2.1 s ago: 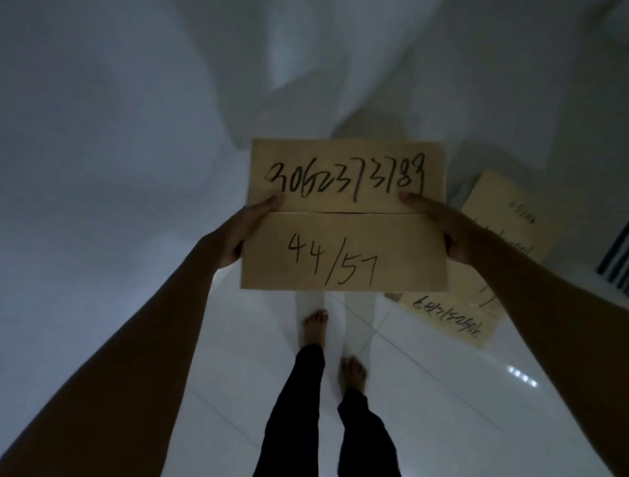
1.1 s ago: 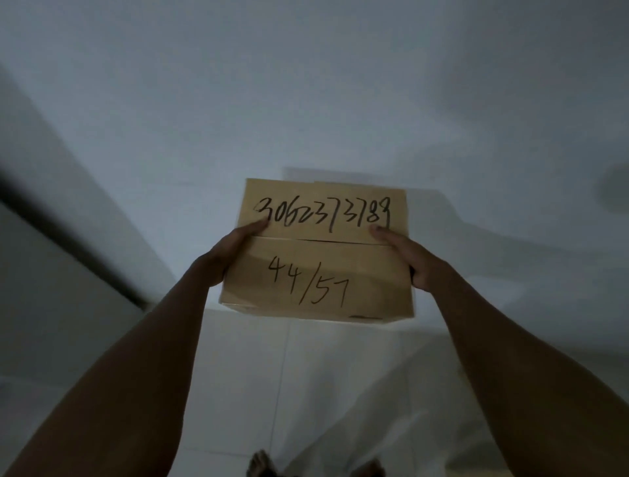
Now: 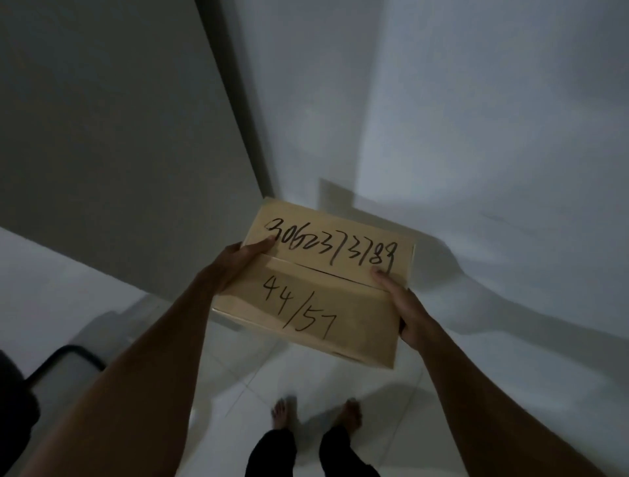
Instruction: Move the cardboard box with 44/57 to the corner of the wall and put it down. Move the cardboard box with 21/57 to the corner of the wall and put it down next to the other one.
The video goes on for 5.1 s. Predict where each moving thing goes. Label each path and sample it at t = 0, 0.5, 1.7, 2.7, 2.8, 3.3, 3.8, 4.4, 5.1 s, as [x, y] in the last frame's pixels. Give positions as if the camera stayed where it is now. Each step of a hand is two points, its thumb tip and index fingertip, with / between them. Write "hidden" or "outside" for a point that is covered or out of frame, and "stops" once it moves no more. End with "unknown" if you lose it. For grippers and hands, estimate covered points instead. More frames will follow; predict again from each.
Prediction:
cardboard box marked 44/57: [319, 274] [295, 267] [304, 289] stops
left hand: [273, 240]/[270, 253] [268, 235]/[264, 241] [290, 279]/[287, 265] [318, 262]/[316, 241] [334, 262]/[335, 238] [596, 439]/[597, 370] outside outside outside
right hand: [371, 271]/[372, 274] [330, 269]/[337, 274] [322, 292]/[327, 293] [361, 289]/[390, 298] [385, 297]/[422, 305] outside outside outside outside

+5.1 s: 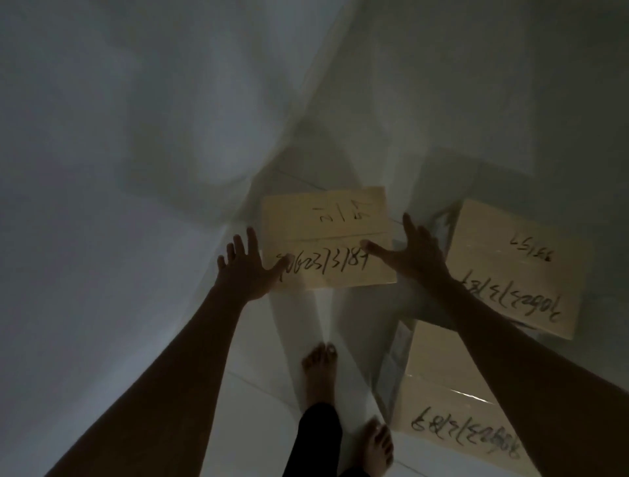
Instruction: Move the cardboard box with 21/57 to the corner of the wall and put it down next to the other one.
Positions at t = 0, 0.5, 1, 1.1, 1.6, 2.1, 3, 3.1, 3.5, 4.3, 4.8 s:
cardboard box marked 21/57: [327, 239] [329, 242] [296, 239] [276, 248] hidden hidden hidden hidden outside outside outside
right hand: [360, 242]/[407, 213] [355, 235]/[372, 229] [327, 216]/[358, 205] [305, 226]/[350, 202] unknown

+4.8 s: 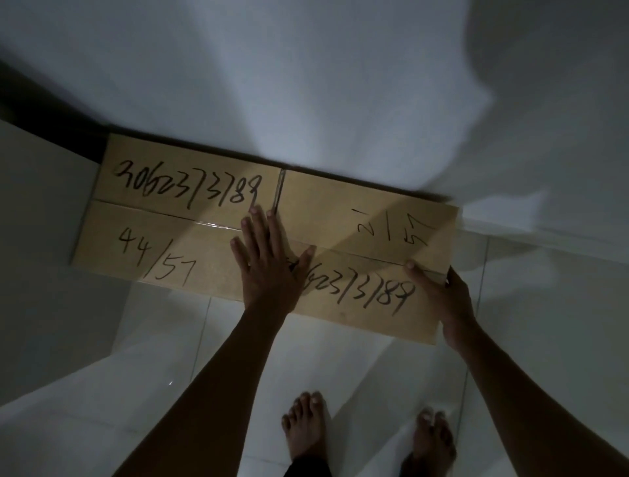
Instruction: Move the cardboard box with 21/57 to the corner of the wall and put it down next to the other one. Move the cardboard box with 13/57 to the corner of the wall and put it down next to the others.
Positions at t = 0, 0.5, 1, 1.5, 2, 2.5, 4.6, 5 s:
cardboard box marked 21/57: [360, 256] [359, 255] [367, 243] stops
left hand: [312, 249]/[268, 215] [312, 251]/[266, 212] [324, 279]/[287, 221] unknown
right hand: [405, 267]/[419, 260] [400, 264]/[414, 253] [451, 284]/[488, 261] unknown

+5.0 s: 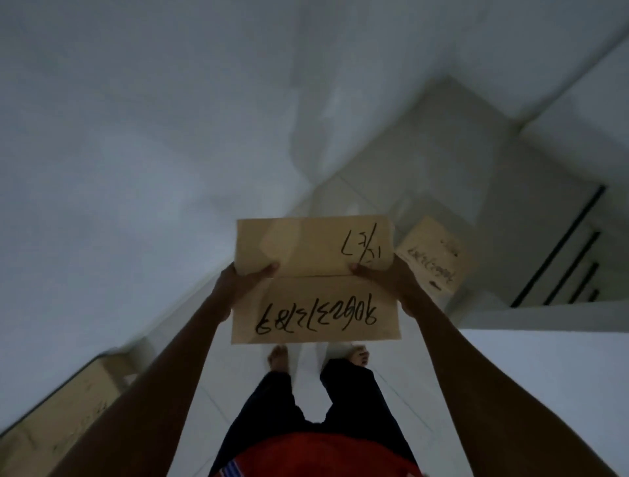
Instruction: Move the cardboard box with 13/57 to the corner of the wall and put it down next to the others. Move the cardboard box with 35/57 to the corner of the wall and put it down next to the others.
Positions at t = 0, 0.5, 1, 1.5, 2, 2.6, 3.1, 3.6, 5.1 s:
cardboard box marked 13/57: [316, 278] [145, 354] outside outside outside outside outside outside outside
left hand: [279, 266]/[264, 263] [87, 360]/[80, 357] outside outside outside outside outside outside outside
right hand: [348, 269]/[363, 260] [168, 332]/[209, 304] outside/[9, 453] outside outside outside outside outside outside

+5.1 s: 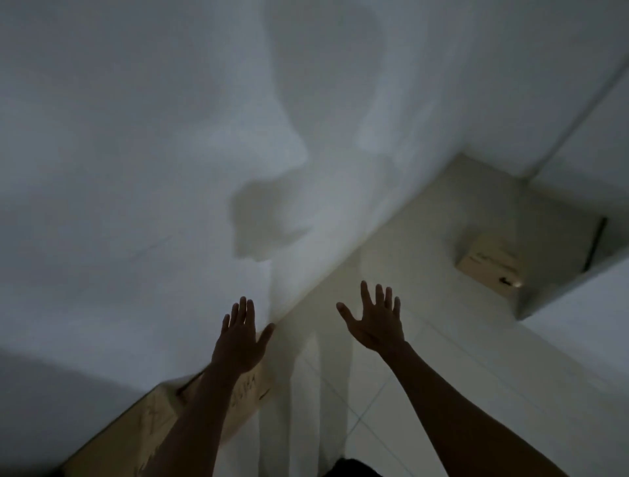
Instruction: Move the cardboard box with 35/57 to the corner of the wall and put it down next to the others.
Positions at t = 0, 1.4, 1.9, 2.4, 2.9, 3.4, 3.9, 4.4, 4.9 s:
cardboard box marked 35/57: [493, 266] [493, 266] [493, 266] [493, 266] [494, 265] [498, 212] [491, 177] [428, 206] [359, 274]
left hand: [270, 321]/[246, 297] [521, 180]/[505, 174] [532, 177]/[515, 177] [486, 228]/[472, 221] [487, 247]/[470, 255] [494, 188]/[485, 191] [485, 158]/[470, 171] [431, 193]/[412, 221] [355, 272]/[337, 304]
right hand: [341, 302]/[367, 279] [555, 195]/[569, 206] [552, 201]/[573, 206] [513, 245]/[535, 254] [510, 257]/[516, 268] [520, 202]/[524, 218] [518, 160]/[521, 173] [453, 186]/[450, 192] [376, 248]/[376, 245]

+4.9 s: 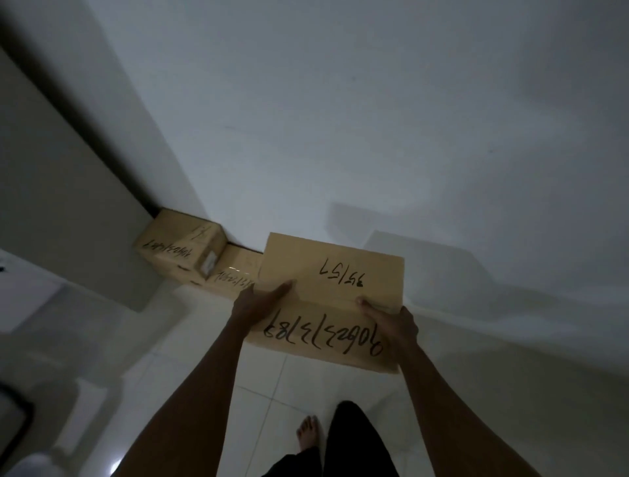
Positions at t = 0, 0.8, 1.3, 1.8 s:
cardboard box marked 35/57: [329, 300] [245, 256] [245, 263] [243, 255]
left hand: [294, 280]/[275, 289] [217, 243]/[203, 248] [224, 258]/[211, 246] [219, 261]/[216, 245]
right hand: [355, 298]/[379, 305] [254, 249]/[278, 266] [256, 265]/[270, 274] [252, 255]/[269, 265]

